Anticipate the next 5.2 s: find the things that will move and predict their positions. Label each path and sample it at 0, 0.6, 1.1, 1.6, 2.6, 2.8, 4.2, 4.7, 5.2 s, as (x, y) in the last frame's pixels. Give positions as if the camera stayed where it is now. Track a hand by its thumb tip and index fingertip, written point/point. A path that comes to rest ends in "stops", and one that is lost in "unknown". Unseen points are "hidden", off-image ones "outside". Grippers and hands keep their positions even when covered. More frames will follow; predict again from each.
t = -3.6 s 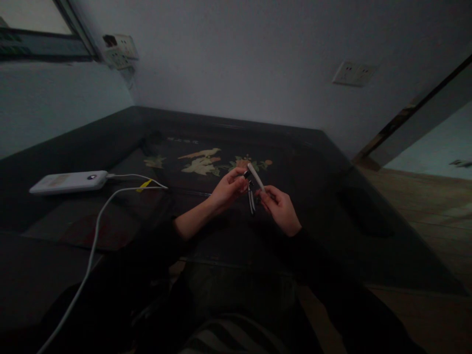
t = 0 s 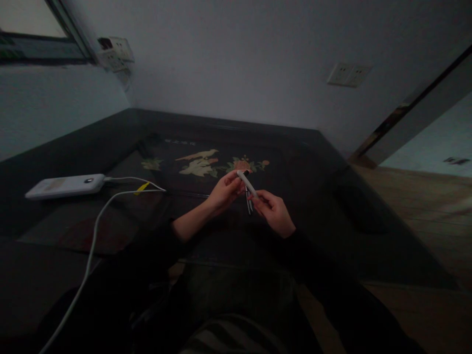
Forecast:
flat silver nail file: (247, 184) (254, 178) (249, 182) (254, 178) (255, 178) (258, 176) (267, 183) (283, 172) (285, 198)
small dark metal piece: (244, 175) (244, 175) (245, 174) (244, 175) (244, 175) (245, 174) (253, 192) stops
left hand: (242, 179)/(249, 173) (242, 179)/(246, 175) (243, 179)/(249, 173) (242, 179)/(246, 175) (241, 178)/(246, 175) (242, 177)/(247, 174) (258, 203)/(256, 188) (256, 200)/(254, 185) (256, 199)/(254, 186)
right hand: (251, 199)/(248, 201) (256, 192)/(253, 194) (253, 196)/(249, 198) (256, 192)/(253, 194) (257, 191)/(254, 193) (260, 189)/(257, 191) (260, 192)/(258, 196) (275, 182)/(272, 179) (278, 192)/(275, 186)

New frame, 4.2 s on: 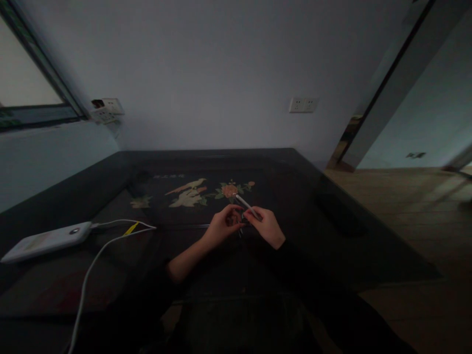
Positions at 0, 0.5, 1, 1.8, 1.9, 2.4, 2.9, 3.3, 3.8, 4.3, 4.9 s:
flat silver nail file: (247, 206) (259, 194) (269, 216) (265, 229) stops
left hand: (245, 226)/(242, 211) (243, 222)/(240, 209) (243, 222)/(240, 209) (244, 225)/(242, 212) (243, 225)/(241, 212) (240, 224)/(239, 212) (242, 226)/(236, 216) (241, 219)/(238, 218) (242, 215)/(240, 218) (243, 210)/(245, 208) (242, 216)/(245, 214)
right hand: (245, 214)/(245, 218) (257, 203)/(255, 200) (265, 210)/(261, 205) (257, 205)/(255, 208) (252, 207)/(251, 212) (239, 219)/(241, 219) (239, 217)/(243, 221) (243, 217)/(245, 221) (248, 214)/(248, 217) (248, 211)/(249, 212) (247, 212)/(247, 213)

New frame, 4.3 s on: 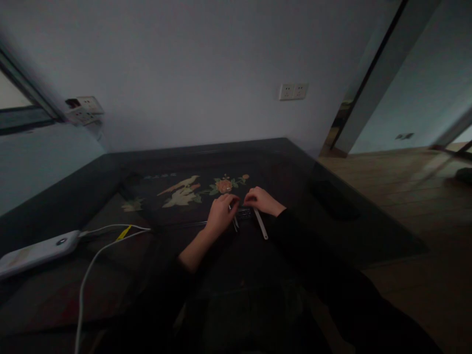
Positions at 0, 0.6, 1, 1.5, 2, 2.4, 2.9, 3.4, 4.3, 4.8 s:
left hand: (238, 204)/(241, 202) (238, 210)/(241, 208) (243, 216)/(243, 207) (244, 219)/(243, 206) (244, 218)/(244, 207) (245, 218)/(243, 207) (245, 218)/(244, 207) (246, 218)/(245, 207) (245, 219)/(245, 207) (244, 215)/(244, 205)

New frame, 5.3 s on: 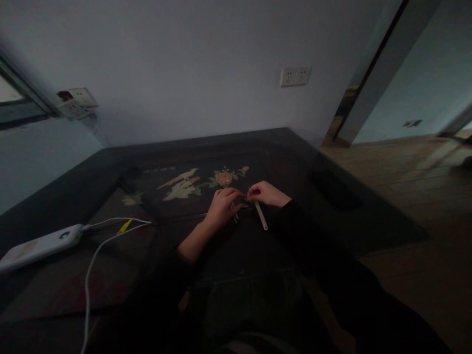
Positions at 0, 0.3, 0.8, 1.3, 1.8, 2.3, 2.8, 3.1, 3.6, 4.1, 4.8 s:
small dark metal piece: (246, 201) (246, 203) (245, 200) (238, 188) (240, 189) (240, 191) (238, 190) (238, 184) (237, 185) (240, 183) (245, 176)
metal nail clipper body: (236, 214) (236, 214) (236, 214) (236, 214) (236, 214) (236, 214) (236, 214) (236, 214) (231, 205) (226, 195) (223, 179)
left hand: (242, 204)/(245, 197) (244, 208)/(245, 203) (244, 208)/(243, 205) (237, 191)/(235, 190) (237, 192)/(235, 188) (237, 192)/(235, 187) (239, 193)/(236, 185) (234, 194)/(231, 198) (234, 204)/(228, 208) (230, 198)/(226, 199) (225, 179)/(228, 184)
right hand: (247, 200)/(246, 201) (247, 205)/(248, 205) (245, 202)/(247, 199) (242, 183)/(239, 192) (244, 184)/(236, 194) (243, 188)/(234, 194) (240, 186)/(235, 191) (239, 184)/(239, 186) (236, 187)/(236, 187) (237, 186)/(238, 185) (243, 180)/(244, 177)

